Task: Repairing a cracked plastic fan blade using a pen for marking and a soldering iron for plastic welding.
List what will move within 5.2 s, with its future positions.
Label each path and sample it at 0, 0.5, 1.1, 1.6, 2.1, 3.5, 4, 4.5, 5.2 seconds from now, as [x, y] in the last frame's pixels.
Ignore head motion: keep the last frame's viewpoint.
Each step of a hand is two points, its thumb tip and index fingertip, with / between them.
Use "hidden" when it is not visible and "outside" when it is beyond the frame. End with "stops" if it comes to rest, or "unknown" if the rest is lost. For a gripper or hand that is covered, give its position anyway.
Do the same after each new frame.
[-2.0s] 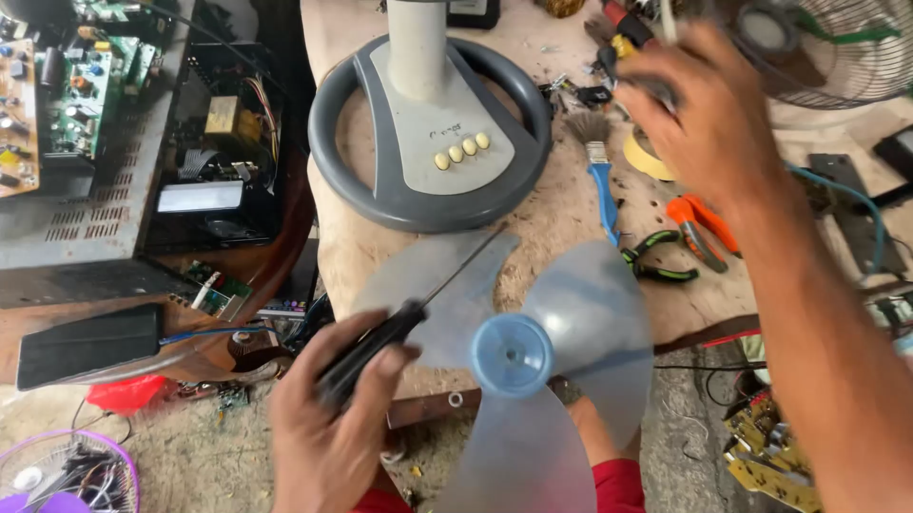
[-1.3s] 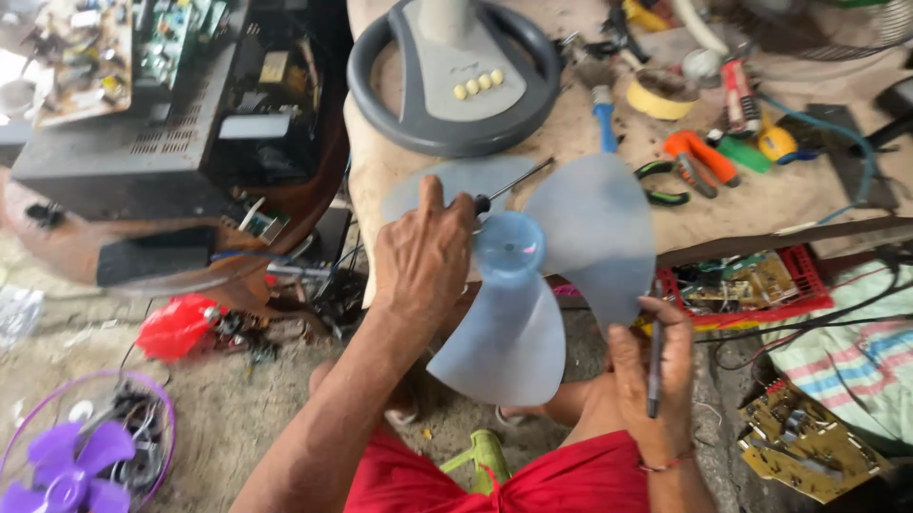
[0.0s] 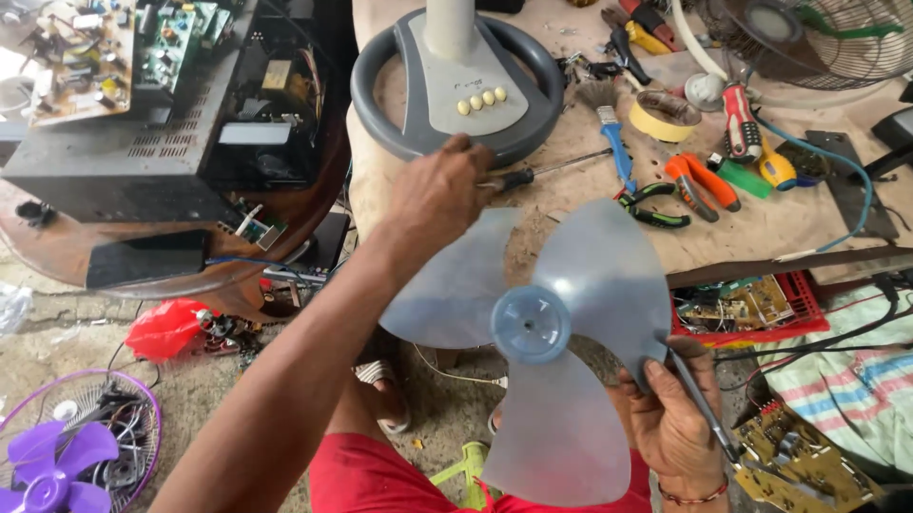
translucent blue three-blade fan propeller: [531, 323] [556, 407] [450, 285] [468, 292] [497, 318] [480, 182] [480, 182] [485, 181] [468, 180]
dark ballpoint pen: [702, 405] [760, 410] [707, 350] [701, 355] [717, 364] [650, 204] [701, 253] [625, 250] [545, 274]
left hand: [494, 185]/[490, 164] [391, 380]/[443, 347] [348, 381]/[359, 351] [362, 378]/[371, 348] [380, 378]/[403, 349] [523, 334]/[511, 294] [510, 335]/[494, 304] [469, 321]/[490, 298] [475, 342]/[401, 284]
right hand: [650, 368]/[669, 340] [697, 359]/[720, 342] [751, 375]/[701, 320] [658, 323]/[672, 283] [665, 323]/[674, 307] [605, 188]/[611, 172] [652, 231]/[649, 215] [563, 263]/[554, 257] [495, 281]/[480, 275]

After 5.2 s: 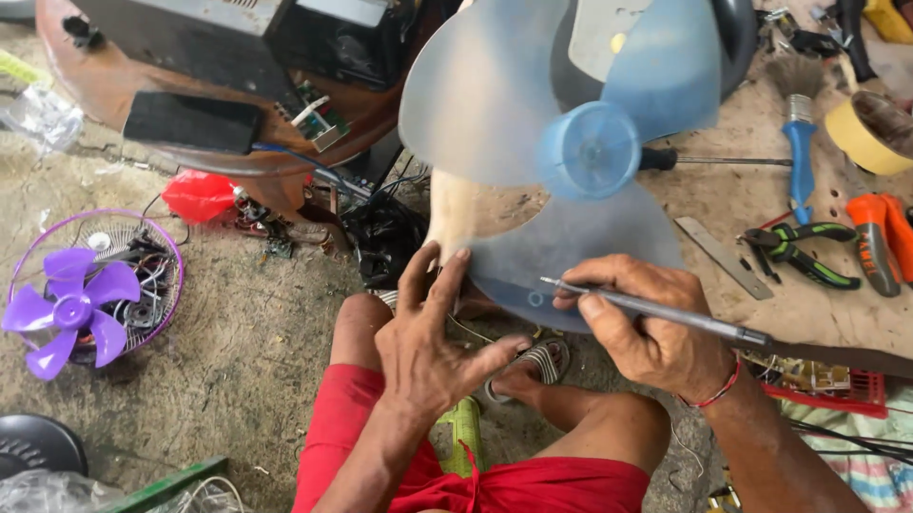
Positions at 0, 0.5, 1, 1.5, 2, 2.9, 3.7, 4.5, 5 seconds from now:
dark ballpoint pen: [658, 311] [654, 316] [654, 258] [639, 256] [638, 257] [784, 208] [695, 214] stops
thin white stick: hidden hidden hidden hidden hidden hidden hidden [621, 283] [587, 298]
left hand: [526, 346]/[462, 252] [544, 323]/[458, 247] [547, 326]/[464, 248] [546, 328]/[463, 250] [547, 328]/[466, 251] [548, 329]/[462, 247] [495, 313]/[457, 246] [547, 328]/[464, 246] [547, 327]/[466, 245]
right hand: [587, 296]/[567, 279] [577, 305]/[562, 287] [588, 229]/[586, 220] [576, 228]/[576, 220] [574, 229]/[574, 225] [741, 179]/[730, 173] [487, 324]/[486, 330] [577, 284]/[565, 284] [554, 298]/[552, 295]

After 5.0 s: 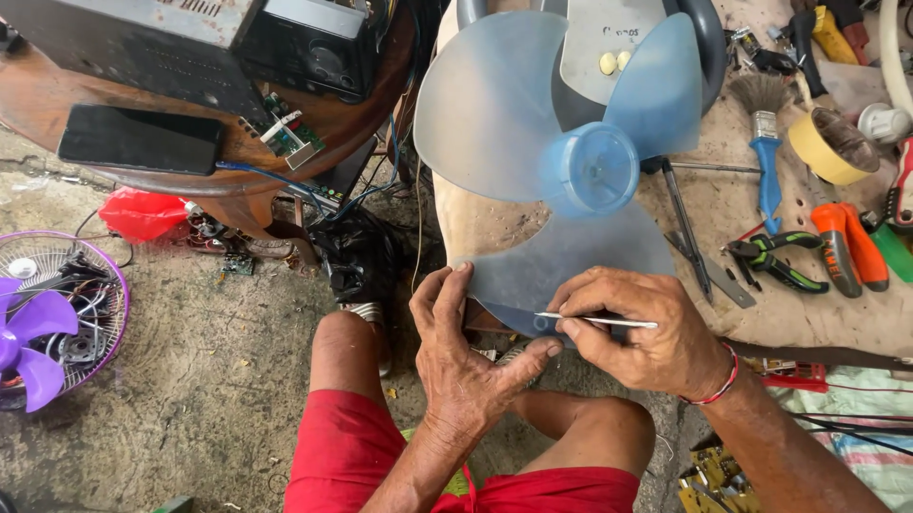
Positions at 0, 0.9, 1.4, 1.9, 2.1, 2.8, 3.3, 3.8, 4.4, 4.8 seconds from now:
thin white stick: [598, 319] [590, 339] [593, 333] [593, 333] [595, 340] [593, 331] [595, 320] [594, 313] [597, 299] [593, 287]
right hand: [564, 320]/[562, 317] [562, 336]/[566, 337] [566, 331]/[569, 325] [566, 329]/[568, 327] [569, 337]/[570, 337] [567, 329]/[568, 326] [567, 315]/[572, 312] [569, 308]/[574, 309] [575, 290]/[577, 298] [570, 277]/[571, 283]

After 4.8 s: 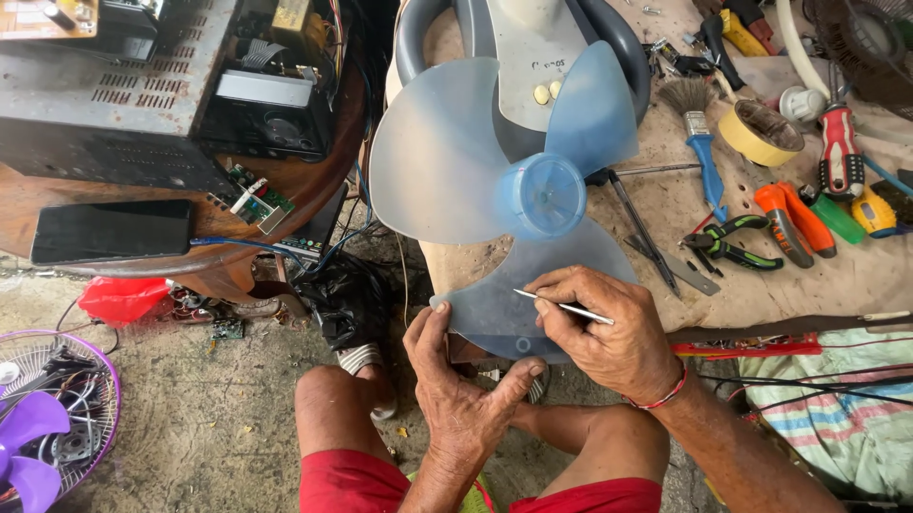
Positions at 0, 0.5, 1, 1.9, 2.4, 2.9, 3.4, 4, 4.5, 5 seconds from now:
thin white stick: [564, 305] [568, 283] [559, 278] [560, 270] [558, 275] [559, 279] [559, 286] [561, 293] [564, 299] [566, 307]
right hand: [541, 299]/[543, 304] [548, 278]/[543, 272] [537, 274]/[536, 272] [538, 271]/[535, 261] [538, 270]/[534, 271] [540, 275]/[532, 272] [539, 281]/[540, 289] [540, 287]/[540, 296] [542, 294]/[542, 302] [542, 302]/[545, 310]

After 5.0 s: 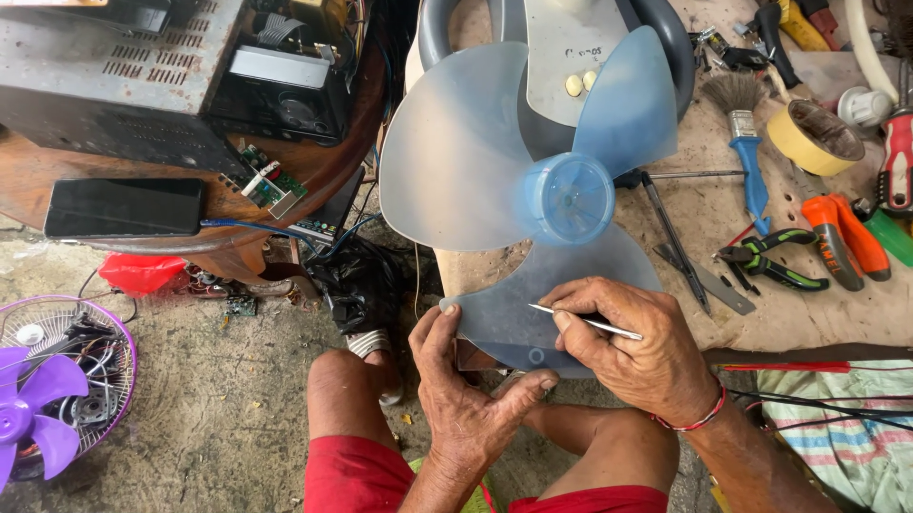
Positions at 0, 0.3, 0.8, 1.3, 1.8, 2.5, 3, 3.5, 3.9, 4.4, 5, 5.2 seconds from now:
translucent blue three-blade fan propeller: [569, 198] [571, 198] [571, 197] [573, 197] [574, 195] [567, 200] [599, 245] [586, 319] [569, 318] [575, 278] [529, 410] [557, 480]
thin white stick: [585, 321] [587, 328] [590, 343] [591, 358] [630, 355] [719, 341] [783, 426] [736, 487] [710, 482] [764, 447] [832, 266] [730, 259]
left hand: [550, 380]/[452, 312] [550, 380]/[451, 313] [547, 382]/[451, 311] [545, 376]/[454, 311] [546, 385]/[451, 306] [537, 395]/[461, 315] [435, 423]/[416, 311] [451, 390]/[464, 297] [441, 384]/[458, 297] [446, 395]/[441, 304] outside outside/[521, 453]
right hand: [559, 313]/[562, 322] [561, 319]/[561, 328] [563, 337]/[559, 338] [562, 355]/[557, 358] [604, 360]/[587, 354] [675, 323]/[685, 299] [721, 423]/[740, 397] [671, 490]/[689, 454] [646, 486]/[664, 448] [709, 456]/[713, 445] [800, 337]/[766, 313] [701, 325]/[663, 310]

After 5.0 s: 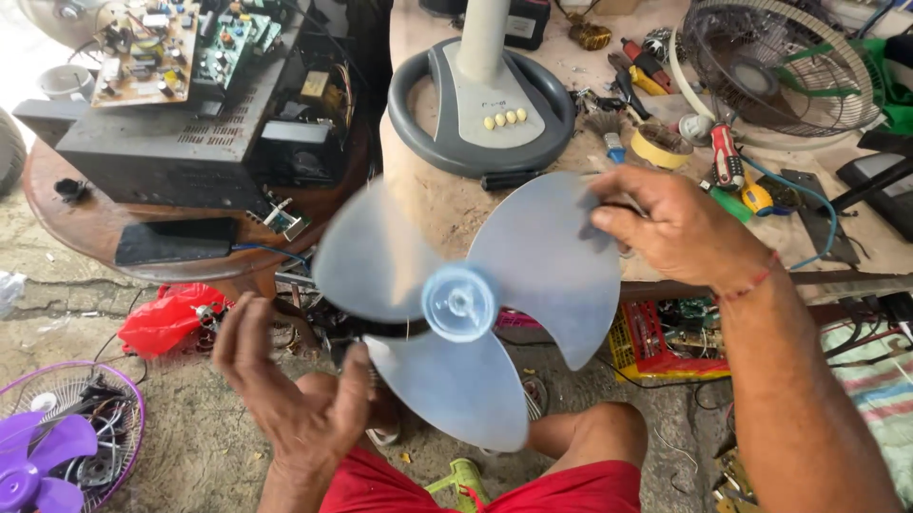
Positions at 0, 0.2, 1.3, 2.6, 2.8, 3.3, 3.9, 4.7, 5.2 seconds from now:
translucent blue three-blade fan propeller: [459, 302] [477, 334] [465, 312] [451, 273] [450, 267] [468, 219] [484, 212] [496, 199] [492, 194]
thin white stick: [599, 178] [541, 177] [555, 120] [621, 284] [607, 302] [551, 293] [506, 246] [502, 253] [504, 289]
left hand: [359, 346]/[258, 303] [471, 417]/[447, 307] [477, 349]/[446, 273] [468, 317]/[431, 233] [467, 309]/[431, 224] [450, 257]/[467, 171] [452, 237]/[495, 180] [487, 221]/[509, 160] [480, 218]/[497, 155]
right hand: [597, 222]/[581, 214] [533, 214]/[521, 218] [525, 137]/[497, 117] [597, 280]/[582, 273] [587, 301]/[572, 290] [529, 287]/[520, 283] [487, 245]/[483, 236] [490, 248]/[486, 243] [491, 292]/[477, 286]

